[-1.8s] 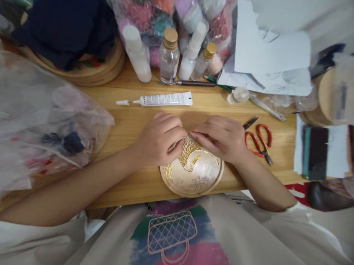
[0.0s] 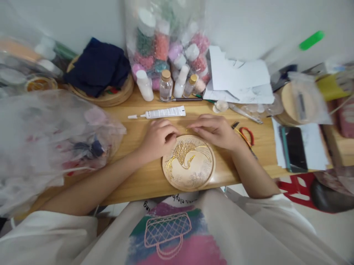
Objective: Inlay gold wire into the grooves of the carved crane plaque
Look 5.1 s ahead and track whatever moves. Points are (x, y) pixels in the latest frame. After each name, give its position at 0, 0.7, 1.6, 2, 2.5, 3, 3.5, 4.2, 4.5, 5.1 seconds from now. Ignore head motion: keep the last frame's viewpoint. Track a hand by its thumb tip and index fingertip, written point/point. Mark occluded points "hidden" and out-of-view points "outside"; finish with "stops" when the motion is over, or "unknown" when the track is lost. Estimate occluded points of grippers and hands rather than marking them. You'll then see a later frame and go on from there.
round wooden crane plaque: (189, 162) (189, 162) (189, 162) (189, 162) (189, 162) (181, 174) (183, 174) stops
thin gold wire strand: (187, 130) hidden hidden hidden hidden (196, 151) (193, 149) (244, 150) (264, 180) (255, 165)
left hand: (174, 133)/(178, 135) (163, 198)/(169, 185) unknown
right hand: (194, 129)/(187, 128) (199, 135)/(195, 135) (198, 131)/(191, 128) (199, 132)/(193, 129) (198, 133)/(191, 130) (199, 151)/(195, 152) (198, 153)/(192, 151) (247, 153)/(242, 152) (202, 157)/(197, 155) (195, 154)/(192, 153)

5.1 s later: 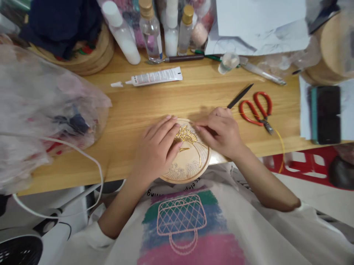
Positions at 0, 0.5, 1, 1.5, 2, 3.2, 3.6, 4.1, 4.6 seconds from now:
thin gold wire strand: (274, 131) (270, 131) (265, 133) (264, 133) (265, 134) (255, 138) (252, 134) stops
right hand: (195, 126)/(192, 127) (195, 126)/(194, 128) (196, 126)/(194, 128) (194, 127)/(195, 127) (195, 128)/(195, 128) (195, 128)/(195, 129) (194, 130)/(194, 131) (194, 130)/(193, 134) (194, 129)/(191, 130)

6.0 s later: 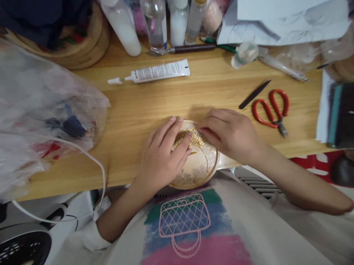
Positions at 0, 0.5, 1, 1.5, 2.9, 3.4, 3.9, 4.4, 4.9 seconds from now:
black tweezers: (254, 94) (254, 94) (254, 94) (254, 94) (228, 128) (221, 130) stops
right hand: (199, 127)/(200, 130) (198, 128)/(200, 131) (200, 130)/(200, 133) (243, 103)/(238, 102) (209, 134)/(207, 131) (204, 131)/(198, 132) stops

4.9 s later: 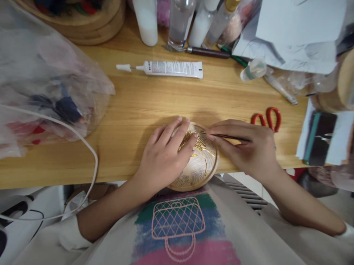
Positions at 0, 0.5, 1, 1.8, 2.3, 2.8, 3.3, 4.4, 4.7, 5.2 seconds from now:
black tweezers: (226, 137) (223, 137) (226, 141) (327, 204) hidden hidden hidden hidden hidden hidden
thin gold wire strand: (200, 132) (197, 133) (199, 134) (243, 158) hidden hidden hidden hidden hidden hidden
left hand: (189, 148)/(194, 137) (190, 147)/(194, 137) (188, 148)/(194, 138) (243, 171)/(251, 159) unknown
right hand: (210, 135)/(203, 138) (209, 135)/(203, 138) (212, 137)/(204, 140) (264, 176)/(281, 185) unknown

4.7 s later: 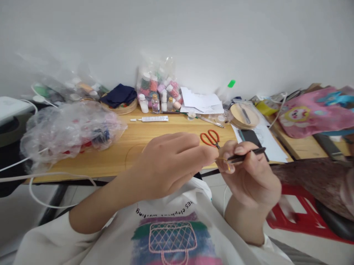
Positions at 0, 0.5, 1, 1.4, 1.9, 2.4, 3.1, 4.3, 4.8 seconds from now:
black tweezers: (245, 155) (239, 155) (238, 152) (237, 151) (203, 157) (195, 159) (198, 165) stops
thin gold wire strand: (222, 160) (218, 162) (215, 156) (216, 155) (189, 161) (182, 162) (189, 168) (193, 166) (192, 165)
left hand: (205, 161)/(212, 167) (201, 154)/(201, 164) (201, 156)/(207, 162) (203, 167)/(210, 170) (184, 171)/(190, 164) (178, 170)/(185, 165) (185, 175)/(190, 172) (189, 177)/(192, 168) (186, 174)/(192, 166)
right hand: (245, 157)/(242, 155) (239, 153)/(236, 156) (236, 150)/(234, 152) (236, 148)/(232, 148) (202, 157)/(200, 158) (194, 157)/(192, 158) (200, 162)/(194, 163) (200, 161)/(197, 165) (199, 160)/(197, 167)

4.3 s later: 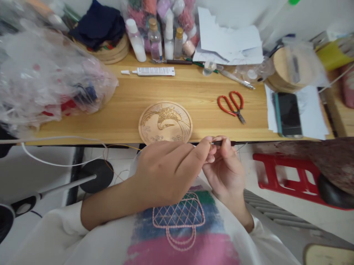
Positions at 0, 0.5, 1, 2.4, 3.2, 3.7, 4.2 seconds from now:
black tweezers: (221, 143) (220, 142) (216, 139) (213, 136) stops
thin gold wire strand: (211, 144) (209, 142) (209, 139) stops
left hand: (203, 159)/(209, 146) (199, 154)/(208, 142) (204, 148)/(204, 146) (203, 145)/(205, 143) (202, 146)/(208, 136) (200, 148)/(209, 134) (202, 143)/(207, 142)
right hand: (224, 138)/(216, 142) (223, 135)/(216, 144) (222, 134)/(215, 136) (220, 132)/(215, 141) stops

